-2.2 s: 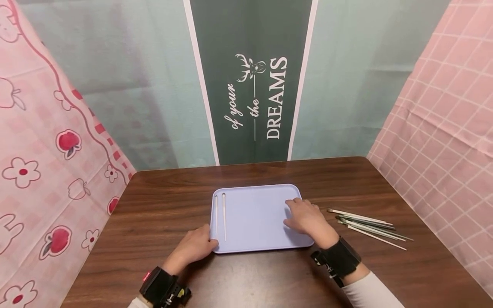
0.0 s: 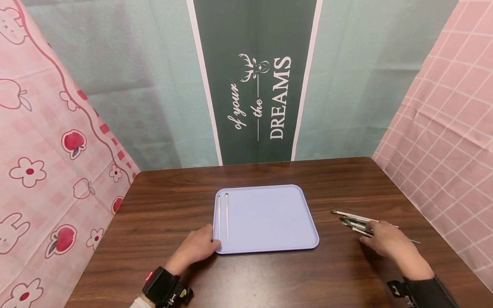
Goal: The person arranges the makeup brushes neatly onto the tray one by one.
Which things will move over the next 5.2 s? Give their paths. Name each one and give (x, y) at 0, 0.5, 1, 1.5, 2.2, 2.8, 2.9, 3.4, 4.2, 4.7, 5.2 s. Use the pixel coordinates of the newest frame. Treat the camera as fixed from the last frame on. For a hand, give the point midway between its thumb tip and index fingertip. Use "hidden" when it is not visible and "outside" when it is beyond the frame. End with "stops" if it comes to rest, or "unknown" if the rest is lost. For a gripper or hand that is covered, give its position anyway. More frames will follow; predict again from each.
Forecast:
small white makeup brush: (380, 240) (379, 239) (377, 238) (373, 237) (363, 236) (340, 230) (336, 228) (319, 224) (294, 219) (282, 216) (270, 216)
right hand: (374, 237) (377, 239) (382, 239) (380, 240) (363, 230) (344, 227) (341, 226) (323, 222) (298, 216) (285, 211) (273, 211)

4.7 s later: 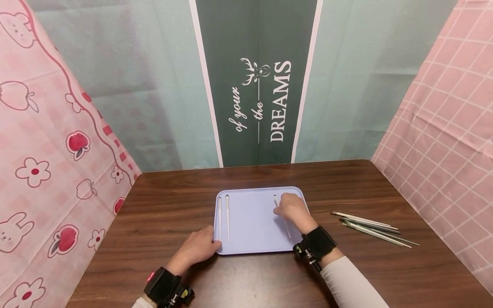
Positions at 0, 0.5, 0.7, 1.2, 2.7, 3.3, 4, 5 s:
small white makeup brush: (283, 216) (270, 217) (266, 217) (254, 216) (237, 218) stops
right hand: (285, 212) (274, 212) (268, 211) (256, 212) (239, 214) (238, 213) (246, 211) (292, 212)

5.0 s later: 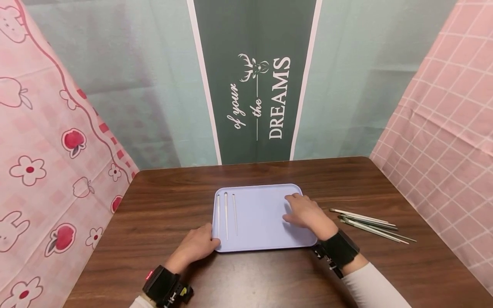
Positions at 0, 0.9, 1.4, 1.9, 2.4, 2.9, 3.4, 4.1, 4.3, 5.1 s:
dark green makeup brush: hidden hidden hidden hidden hidden (375, 232) (373, 232) (369, 233) (361, 230) (334, 225)
right hand: (291, 210) (330, 219) (344, 225) (355, 230) (365, 233) (373, 232) (373, 232) (364, 228) (358, 225) (334, 218)

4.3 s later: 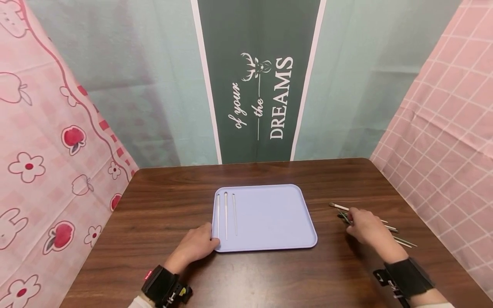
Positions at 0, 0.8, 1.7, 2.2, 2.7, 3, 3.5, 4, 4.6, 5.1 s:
dark green makeup brush: (361, 232) (335, 227) (306, 217) (291, 215) (278, 214) (274, 214) (263, 213) (258, 213) (251, 212) (249, 213)
right hand: (359, 227) (335, 219) (310, 214) (295, 212) (282, 211) (279, 209) (267, 208) (261, 207) (254, 207) (252, 207)

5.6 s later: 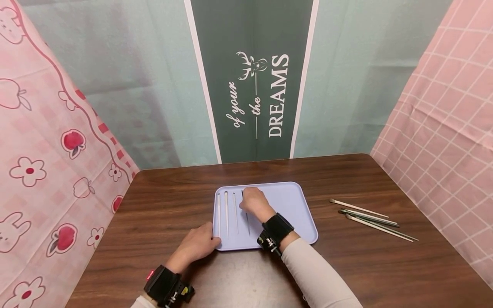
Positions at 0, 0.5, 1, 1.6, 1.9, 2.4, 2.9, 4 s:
right hand: (249, 206) (247, 207) (247, 207) (246, 208) (246, 207) (252, 204) (263, 205) (302, 211)

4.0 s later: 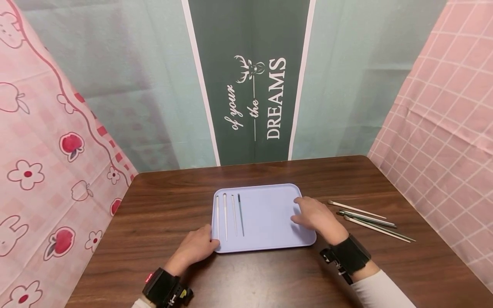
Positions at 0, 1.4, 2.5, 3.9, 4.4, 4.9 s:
long white makeup brush: (377, 229) (377, 229) (377, 229) (371, 231) (362, 230) (347, 228)
right hand: (300, 212) (352, 225) (373, 233) (372, 228) (362, 224) (349, 221)

